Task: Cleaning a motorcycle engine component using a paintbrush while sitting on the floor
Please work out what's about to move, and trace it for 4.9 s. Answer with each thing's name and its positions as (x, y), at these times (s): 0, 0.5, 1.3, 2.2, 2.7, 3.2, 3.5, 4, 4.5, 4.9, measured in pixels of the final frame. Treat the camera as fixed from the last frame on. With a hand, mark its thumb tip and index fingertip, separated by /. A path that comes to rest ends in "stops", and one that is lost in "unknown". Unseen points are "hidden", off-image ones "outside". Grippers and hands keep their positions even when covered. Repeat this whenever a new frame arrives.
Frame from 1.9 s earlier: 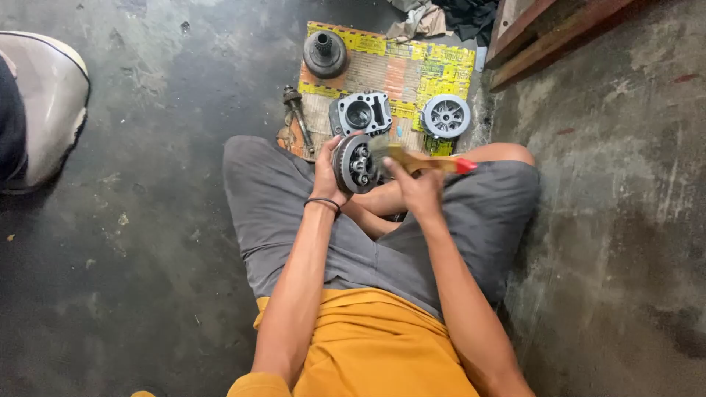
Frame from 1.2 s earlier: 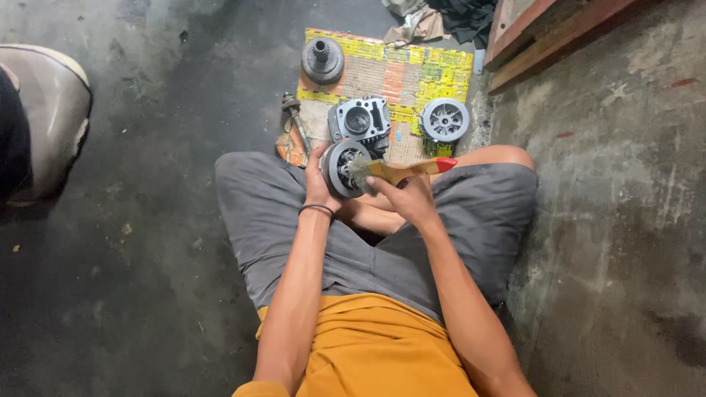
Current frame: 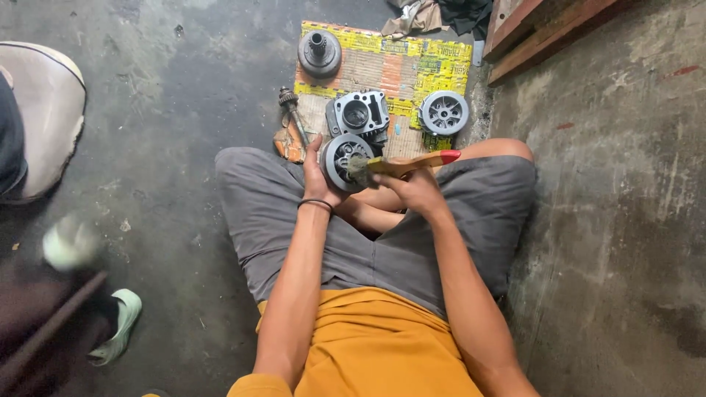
wooden paintbrush with red tip: (403, 165) (407, 166) (389, 175) (397, 168) (401, 164) (407, 164) stops
left hand: (317, 132)/(348, 135) (311, 130)/(346, 132) (324, 134)/(345, 136) (324, 131)/(349, 139) (344, 138)/(340, 141) (341, 135)/(349, 142) (338, 132)/(350, 142) (344, 131)/(353, 137) (344, 136)/(347, 142) (329, 129)/(341, 137)
right hand: (374, 179)/(382, 173) (384, 174)/(383, 159) (363, 174)/(361, 159) (369, 168)/(370, 153) (370, 164)/(374, 148) (370, 169)/(377, 151) (378, 170)/(387, 154) (374, 164)/(380, 147) (376, 167)/(385, 153) (384, 169)/(391, 154)

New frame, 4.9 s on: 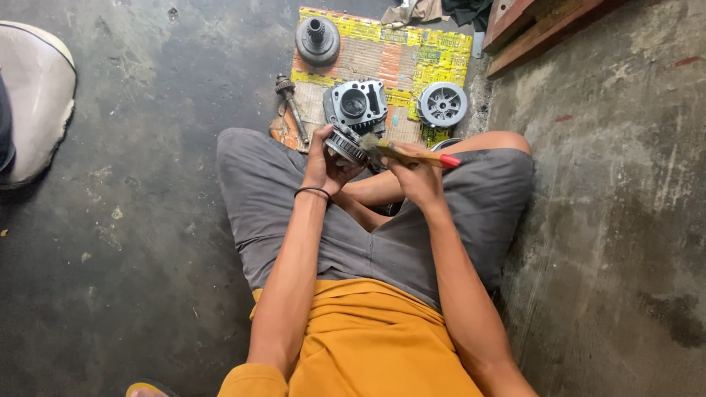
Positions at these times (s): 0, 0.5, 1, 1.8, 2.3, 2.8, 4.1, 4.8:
round ribbed metal clutch hub: (347, 146) (350, 145) (349, 145) (348, 147) (354, 149) (344, 147) (332, 139) (371, 158)
left hand: (329, 118)/(340, 128) (331, 115)/(349, 126) (330, 120)/(345, 127) (331, 118)/(352, 129) (339, 126)/(353, 136) (325, 115)/(350, 130) (309, 113)/(331, 123) (366, 131)/(361, 139)
right hand: (384, 160)/(391, 146) (373, 159)/(382, 141) (372, 155)/(378, 136) (379, 161)/(386, 143) (378, 158)/(384, 141) (382, 162)/(388, 146) (366, 158)/(375, 137) (392, 135)/(394, 120)

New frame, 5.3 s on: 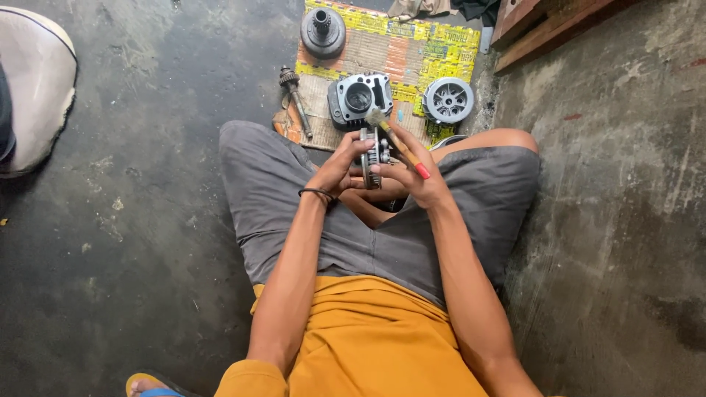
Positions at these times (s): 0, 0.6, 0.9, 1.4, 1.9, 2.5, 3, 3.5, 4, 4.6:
round ribbed metal clutch hub: (373, 158) (376, 157) (376, 159) (374, 157) (363, 147) (348, 138) (338, 134) (346, 135) stops
wooden paintbrush with red tip: (398, 144) (403, 146) (403, 147) (397, 145) (432, 134) (409, 142) (413, 146) (406, 144) (410, 149) (411, 158)
left hand: (373, 141)/(369, 135) (378, 166)/(372, 129) (380, 165)/(372, 132) (382, 158)/(371, 130) (359, 133)/(350, 130) (334, 116)/(343, 129) (310, 114)/(335, 128) (324, 115)/(340, 126) (321, 120)/(341, 134) (319, 114)/(341, 132)
right hand: (367, 171)/(387, 120) (369, 181)/(387, 126) (371, 180)/(389, 125) (372, 183)/(381, 124) (426, 126)/(420, 118) (393, 146)/(396, 140) (388, 148)/(397, 136) (393, 151)/(393, 144) (379, 152)/(391, 139) (368, 152)/(380, 130)

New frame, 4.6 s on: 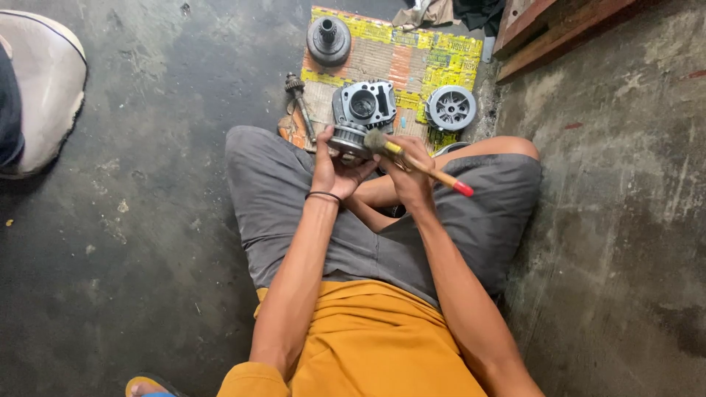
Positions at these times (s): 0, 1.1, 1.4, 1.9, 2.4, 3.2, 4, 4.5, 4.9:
wooden paintbrush with red tip: (417, 163) (399, 159) (405, 161) (430, 156) (428, 157) (428, 152) (420, 158) (406, 151) (398, 161)
left hand: (327, 118)/(347, 136) (341, 123)/(333, 128) (338, 123)/(330, 130) (338, 123)/(345, 128) (353, 131)/(348, 131) (347, 128)/(349, 137) (340, 122)/(350, 140) (343, 132)/(341, 129) (325, 120)/(361, 130)
right hand: (374, 156)/(387, 134) (386, 165)/(386, 150) (387, 161)/(382, 146) (384, 152)/(394, 146) (382, 149)/(408, 140) (389, 148)/(406, 141) (376, 148)/(396, 143) (362, 145)/(371, 159) (356, 167)/(368, 168)

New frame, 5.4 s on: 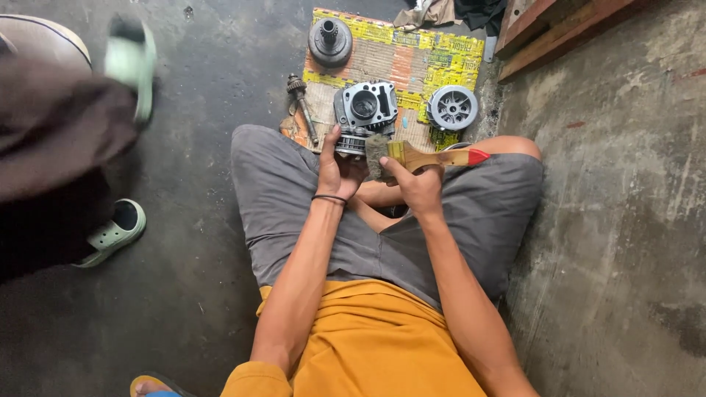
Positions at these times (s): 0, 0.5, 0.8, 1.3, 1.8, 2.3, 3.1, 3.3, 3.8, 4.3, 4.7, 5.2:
left hand: (337, 119)/(348, 128) (339, 121)/(346, 131) (335, 122)/(347, 127) (346, 131)/(349, 133) (343, 133)/(347, 130) (333, 127)/(344, 127) (331, 126)/(344, 130) (332, 125)/(344, 128) (332, 126)/(343, 133) (343, 132)/(348, 133) (349, 133)/(350, 139) (350, 135)/(351, 139)
right hand: (386, 156)/(397, 158) (386, 155)/(394, 157) (396, 153)/(404, 154) (377, 149)/(392, 148) (369, 149)/(383, 151) (371, 150)/(384, 150) (388, 149)/(401, 146) (391, 149)/(408, 146) (390, 152)/(400, 153) (376, 146)/(387, 151) (377, 146)/(383, 164) (386, 144)/(392, 155)

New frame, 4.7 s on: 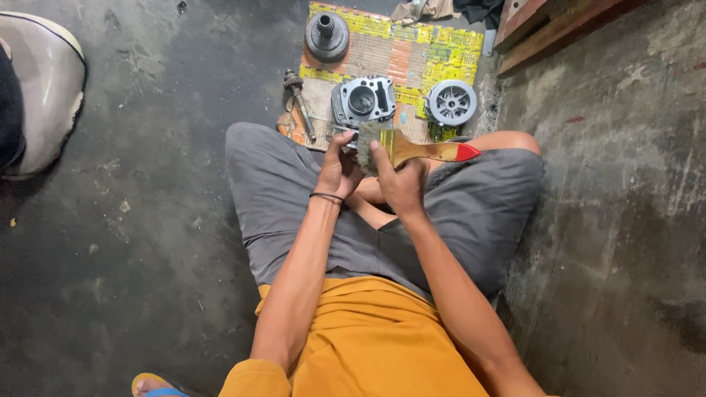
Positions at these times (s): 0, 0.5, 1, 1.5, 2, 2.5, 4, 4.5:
right hand: (378, 142)/(383, 161) (387, 141)/(392, 151) (394, 143)/(396, 162) (399, 147)/(401, 162) (396, 144)/(397, 165) (387, 148)/(395, 158) (388, 149)/(392, 160) (386, 145)/(394, 165)

